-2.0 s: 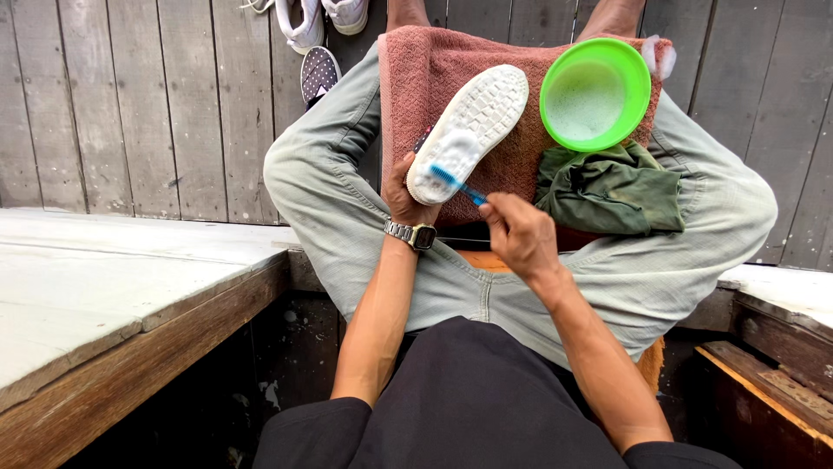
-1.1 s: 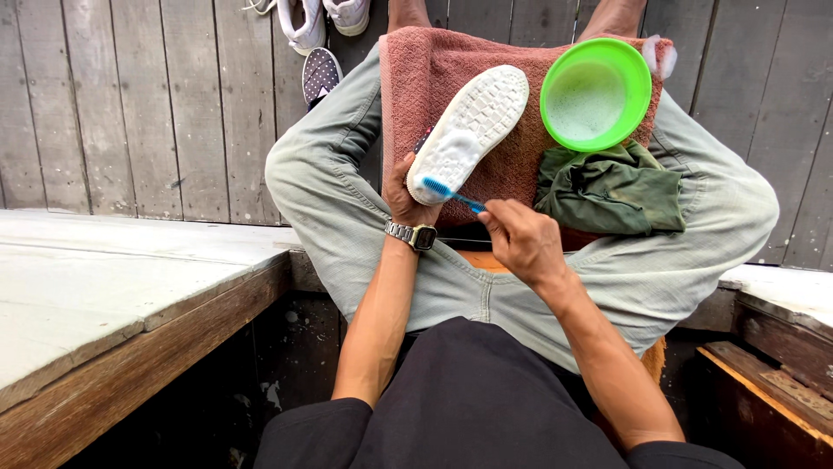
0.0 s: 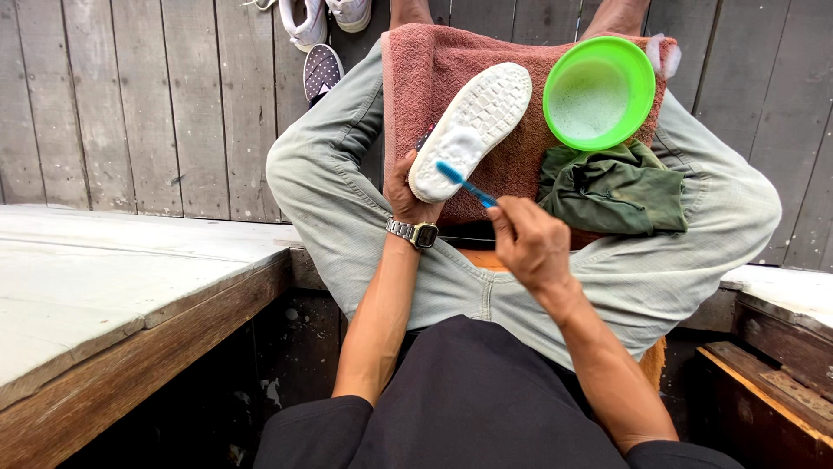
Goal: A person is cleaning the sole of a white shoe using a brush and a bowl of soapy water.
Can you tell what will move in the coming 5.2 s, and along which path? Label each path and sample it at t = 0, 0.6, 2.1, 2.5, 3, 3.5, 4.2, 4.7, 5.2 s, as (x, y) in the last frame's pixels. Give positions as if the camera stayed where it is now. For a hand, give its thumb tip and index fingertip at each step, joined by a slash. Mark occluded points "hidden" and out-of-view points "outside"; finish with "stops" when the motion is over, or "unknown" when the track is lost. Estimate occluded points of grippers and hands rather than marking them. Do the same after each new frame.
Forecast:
blue toothbrush: (474, 190) (465, 191) (488, 159) (501, 157) (488, 170) (503, 145) (525, 135) (502, 156) (523, 146)
right hand: (491, 209)/(495, 207) (479, 208)/(484, 206) (506, 175)/(508, 180) (510, 181)/(515, 183) (507, 184)/(513, 184) (517, 169)/(519, 172) (535, 156)/(534, 160) (519, 172)/(520, 177) (529, 171)/(531, 177)

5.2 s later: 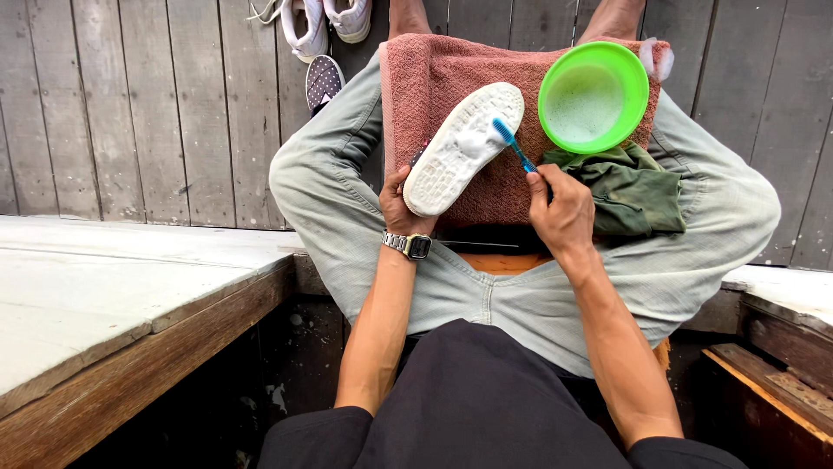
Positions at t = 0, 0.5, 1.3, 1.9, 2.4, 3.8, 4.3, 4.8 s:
blue toothbrush: (519, 152) (501, 161) (494, 151) (508, 143) (495, 152) (523, 144) (505, 149) (531, 131)
right hand: (526, 177)/(528, 183) (516, 178)/(520, 181) (510, 162)/(511, 171) (520, 162)/(525, 166) (506, 175)/(505, 182) (530, 168)/(529, 175) (520, 166)/(524, 173) (538, 152)/(536, 160)

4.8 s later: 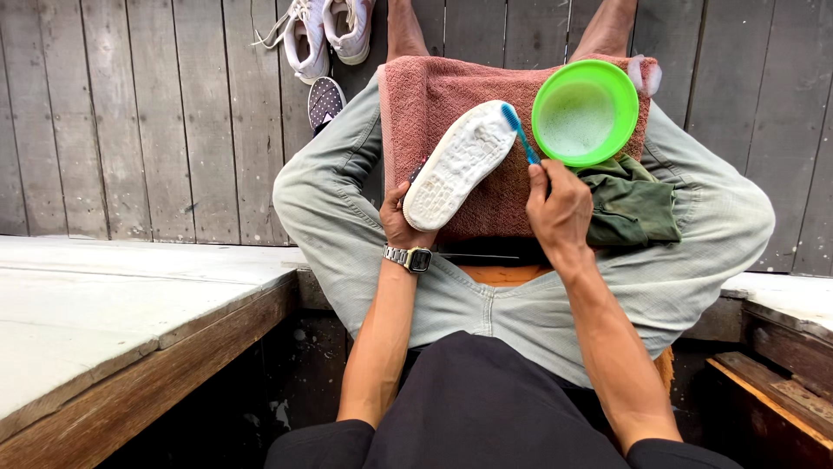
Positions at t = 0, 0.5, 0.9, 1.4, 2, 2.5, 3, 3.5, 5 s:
blue toothbrush: (526, 145) (527, 146) (509, 152) (520, 141) (497, 162) (517, 146) (493, 171) (516, 156) (511, 177)
right hand: (532, 164)/(532, 172) (538, 167)/(538, 175) (522, 170)/(526, 181) (526, 162)/(524, 175) (510, 180)/(517, 182) (526, 166)/(528, 174) (507, 187)/(514, 187) (522, 176)/(526, 178) (520, 196)/(528, 196)

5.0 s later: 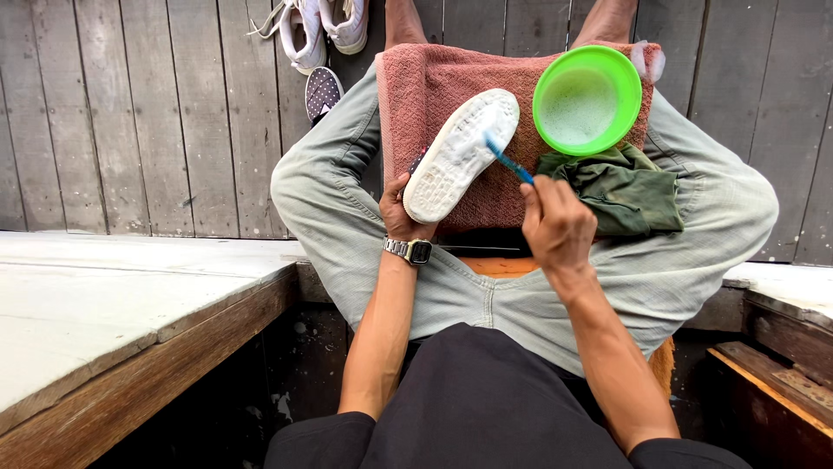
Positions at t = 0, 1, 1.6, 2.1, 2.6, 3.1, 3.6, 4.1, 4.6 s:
blue toothbrush: (513, 167) (489, 164) (485, 178) (478, 194) (466, 207) (482, 199) (499, 201) (462, 202) (472, 197)
right hand: (522, 186)/(530, 187) (503, 173)/(509, 175) (500, 186)/(502, 189) (481, 211)/(486, 209) (476, 214)/(481, 213) (494, 210)/(504, 205) (515, 213)/(523, 207) (480, 214)/(485, 214) (482, 216)/(488, 216)

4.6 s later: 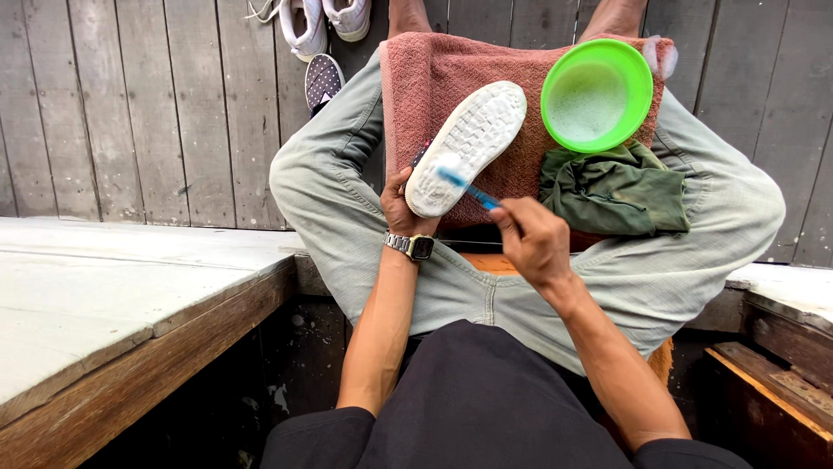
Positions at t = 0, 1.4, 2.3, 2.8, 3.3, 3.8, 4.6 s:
blue toothbrush: (478, 195) (475, 185) (470, 196) (489, 177) (469, 203) (494, 169) (505, 154)
right hand: (488, 215)/(493, 215) (486, 206)/(491, 204) (486, 213)/(491, 212) (499, 197)/(504, 198) (486, 215)/(493, 215) (501, 192)/(508, 193) (512, 179)/(517, 179)

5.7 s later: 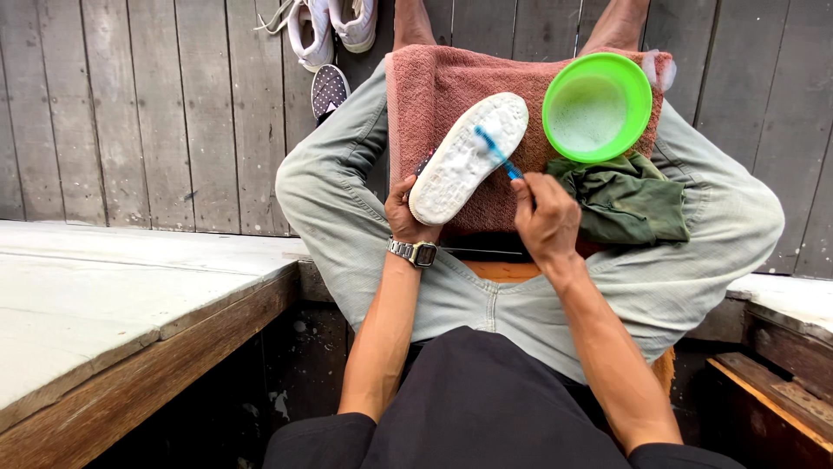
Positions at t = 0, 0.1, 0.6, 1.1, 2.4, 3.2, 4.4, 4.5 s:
blue toothbrush: (504, 160) (485, 178) (503, 168) (504, 168) (532, 143) (527, 137) (522, 141) (520, 141)
right hand: (516, 178)/(519, 183) (502, 191)/(508, 192) (505, 193)/(512, 194) (522, 182)/(525, 185) (539, 165)/(543, 170) (539, 157)/(541, 165) (529, 164)/(534, 165) (533, 157)/(537, 155)

